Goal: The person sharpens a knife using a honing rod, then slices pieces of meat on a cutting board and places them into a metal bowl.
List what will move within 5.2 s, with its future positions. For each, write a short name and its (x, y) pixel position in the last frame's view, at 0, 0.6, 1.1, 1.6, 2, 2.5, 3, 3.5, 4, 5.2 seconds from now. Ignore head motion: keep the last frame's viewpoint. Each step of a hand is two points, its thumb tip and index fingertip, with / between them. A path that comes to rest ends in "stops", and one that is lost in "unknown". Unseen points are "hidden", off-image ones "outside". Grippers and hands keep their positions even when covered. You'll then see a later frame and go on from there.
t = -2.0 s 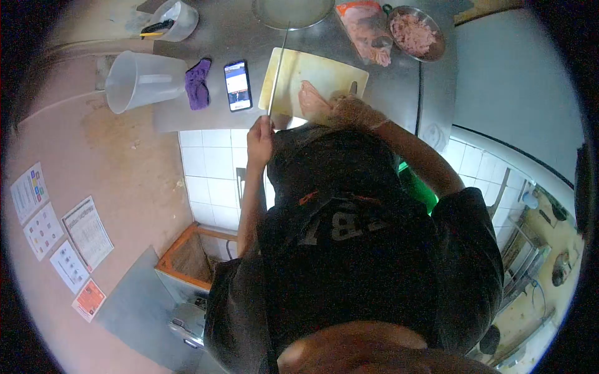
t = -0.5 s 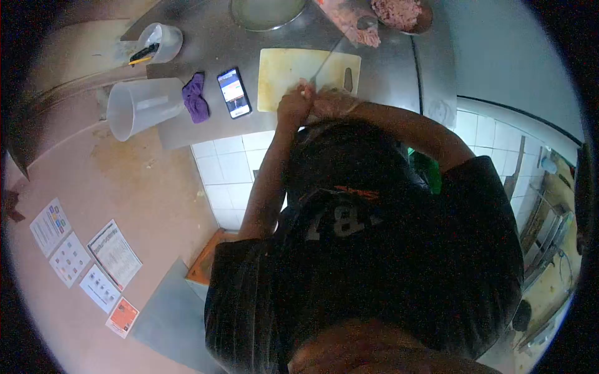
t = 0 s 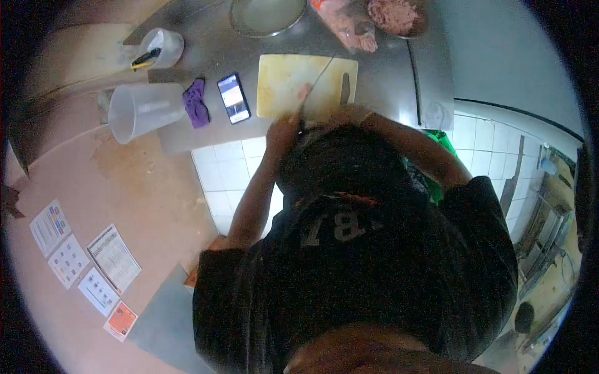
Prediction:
long knife with white handle: (307, 96) (303, 106) (280, 116) (301, 109) (297, 105) (295, 105) (300, 106) (306, 98) (290, 93) (307, 100)
left hand: (300, 121)/(299, 111) (290, 126)/(289, 134) (277, 140)/(275, 151) (286, 140)/(282, 143) (288, 131)/(289, 144) (285, 133)/(288, 146) (292, 138)/(286, 143) (300, 116)/(297, 122) (284, 113)/(282, 112) (297, 117)/(293, 123)
right hand: (328, 122)/(324, 113) (315, 104)/(311, 97) (324, 104)/(322, 94) (312, 112)/(308, 101) (311, 97)/(304, 85) (306, 101)/(301, 99) (314, 102)/(310, 100) (316, 111)/(315, 106) (320, 114)/(311, 108) (312, 102)/(311, 99)

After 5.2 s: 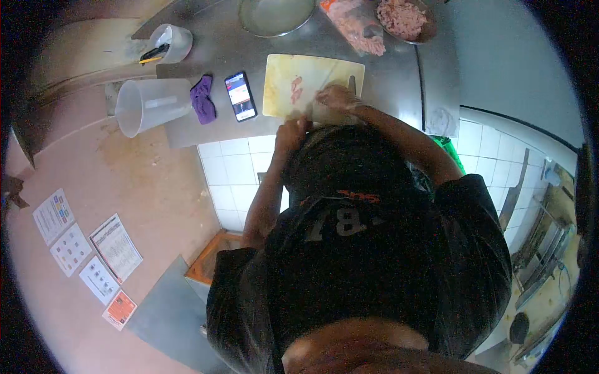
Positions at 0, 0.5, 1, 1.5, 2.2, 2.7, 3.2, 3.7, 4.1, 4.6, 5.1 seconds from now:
long knife with white handle: (313, 101) (310, 99) (327, 76) (309, 101) (308, 94) (295, 99) (316, 97) (316, 93) (311, 98) (303, 96) (319, 87)
left hand: (303, 118)/(298, 123) (302, 116)/(296, 125) (323, 90)/(313, 87) (301, 123)/(299, 114) (311, 108)/(305, 100) (292, 123)/(287, 128) (306, 118)/(303, 114) (312, 111)/(311, 99) (304, 116)/(301, 108) (299, 117)/(292, 120) (312, 104)/(308, 97)
right hand: (317, 103)/(317, 100) (327, 100)/(328, 96) (322, 120)/(324, 115) (318, 99)/(320, 93) (324, 116)/(327, 108) (321, 101)/(312, 91) (320, 102)/(308, 85) (326, 100)/(333, 93) (324, 102)/(317, 88) (325, 104)/(315, 89) (320, 112)/(316, 106)

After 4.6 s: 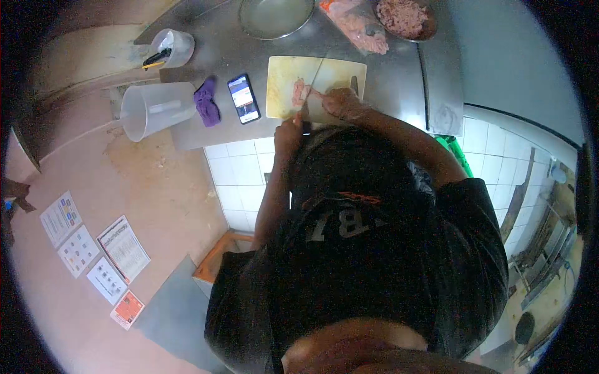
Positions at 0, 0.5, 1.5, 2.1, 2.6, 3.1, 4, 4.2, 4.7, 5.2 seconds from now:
long knife with white handle: (306, 97) (321, 88) (289, 91) (291, 90) (288, 89) (293, 83) (275, 58) (250, 50) (233, 63) (208, 86)
floppy piece of raw pink meat: hidden hidden hidden hidden hidden hidden (345, 47) (314, 78) (303, 93) (308, 90)
left hand: (302, 118)/(296, 121) (315, 105)/(310, 98) (284, 120)/(291, 129) (285, 116)/(293, 128) (284, 112)/(291, 129) (284, 111)/(293, 128) (290, 100)/(297, 105) (300, 89)/(293, 89) (296, 91)/(277, 101) (275, 98)/(260, 109)
right hand: (328, 104)/(317, 90) (323, 112)/(319, 107) (316, 111)/(310, 108) (417, 19)/(421, 12) (316, 111)/(312, 107) (405, 17)/(404, 10) (345, 44)/(341, 36) (310, 74)/(301, 67) (305, 79)/(298, 85) (322, 75)/(313, 74)

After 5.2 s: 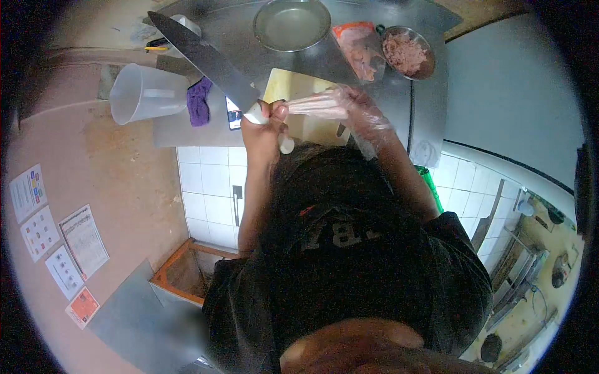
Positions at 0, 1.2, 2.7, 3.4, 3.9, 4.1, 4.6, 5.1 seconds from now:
long knife with white handle: (223, 79) (260, 103) (301, 114) (290, 116) (298, 126) (291, 120) (296, 122) (299, 123)
floppy piece of raw pink meat: (316, 106) (307, 114) (305, 108) (310, 113) (317, 115) (312, 113) (320, 111) (326, 110)
left hand: (285, 107)/(269, 114) (272, 131)/(268, 134) (296, 139)/(287, 138) (285, 130)/(284, 132) (286, 142)/(281, 146) (280, 142)/(276, 144) (281, 138)/(274, 145) (291, 140)/(287, 139)
right hand: (331, 95)/(321, 92) (312, 105)/(317, 100) (310, 119)/(302, 108) (307, 112)/(300, 112) (317, 115)/(323, 107) (309, 121)/(309, 114) (312, 107)/(318, 96) (330, 106)/(331, 105)

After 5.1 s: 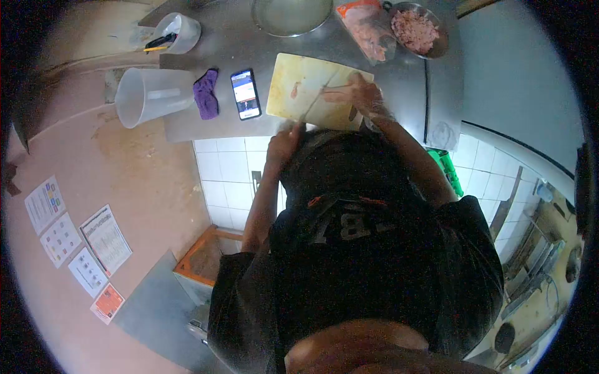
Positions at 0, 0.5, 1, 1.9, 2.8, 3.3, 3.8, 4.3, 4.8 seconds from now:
long knife with white handle: (310, 108) (297, 105) (295, 104) (302, 105) (302, 102) (297, 101) (326, 82) (303, 96) (300, 100)
floppy piece of raw pink meat: (337, 93) (328, 92) (322, 88) (317, 90) (321, 94) (319, 92) (328, 97) (331, 99) (321, 95)
left hand: (303, 127)/(299, 126) (290, 129)/(285, 133) (287, 135)/(281, 131) (293, 123)/(288, 131) (292, 132)/(291, 119) (293, 126)/(286, 130) (314, 93)/(311, 86) (300, 108)/(295, 101) (294, 122)/(289, 127)
right hand: (341, 89)/(342, 88) (321, 93)/(317, 81) (332, 89)/(324, 74) (325, 95)/(309, 80) (318, 100)/(311, 87) (322, 97)/(322, 87) (331, 107)/(335, 107) (331, 106)/(325, 101) (315, 109)/(307, 98)

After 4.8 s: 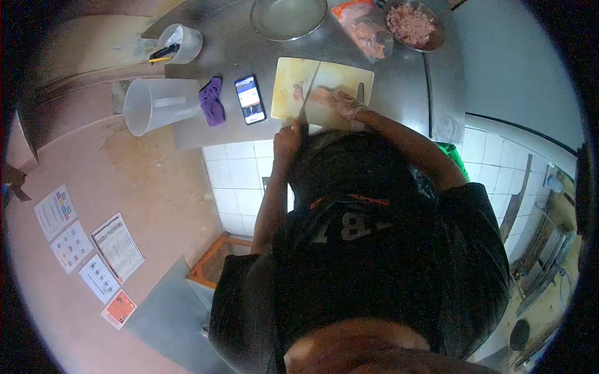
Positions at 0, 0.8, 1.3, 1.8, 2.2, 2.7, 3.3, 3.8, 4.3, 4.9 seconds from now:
long knife with white handle: (304, 102) (324, 80) (308, 101) (335, 78) (305, 92) (312, 103) (306, 97) (322, 95) (288, 104) (288, 101)
floppy piece of raw pink meat: (323, 95) (323, 97) (324, 98) (324, 98) (325, 99) (328, 99) (324, 96) (318, 99) (317, 97) (314, 105)
left hand: (299, 124)/(295, 130) (320, 94)/(316, 87) (306, 124)/(298, 125) (331, 96)/(324, 94) (306, 120)/(296, 114) (303, 125)/(299, 129) (308, 113)/(300, 116) (323, 113)/(317, 111) (289, 130)/(284, 137) (285, 126)/(292, 140)
right hand: (319, 109)/(309, 99) (316, 124)/(315, 119) (333, 102)/(329, 97) (328, 125)/(326, 117) (320, 96)/(311, 96) (330, 101)/(327, 97) (325, 105)/(316, 100) (320, 116)/(317, 108) (342, 107)/(338, 95) (314, 113)/(310, 109)

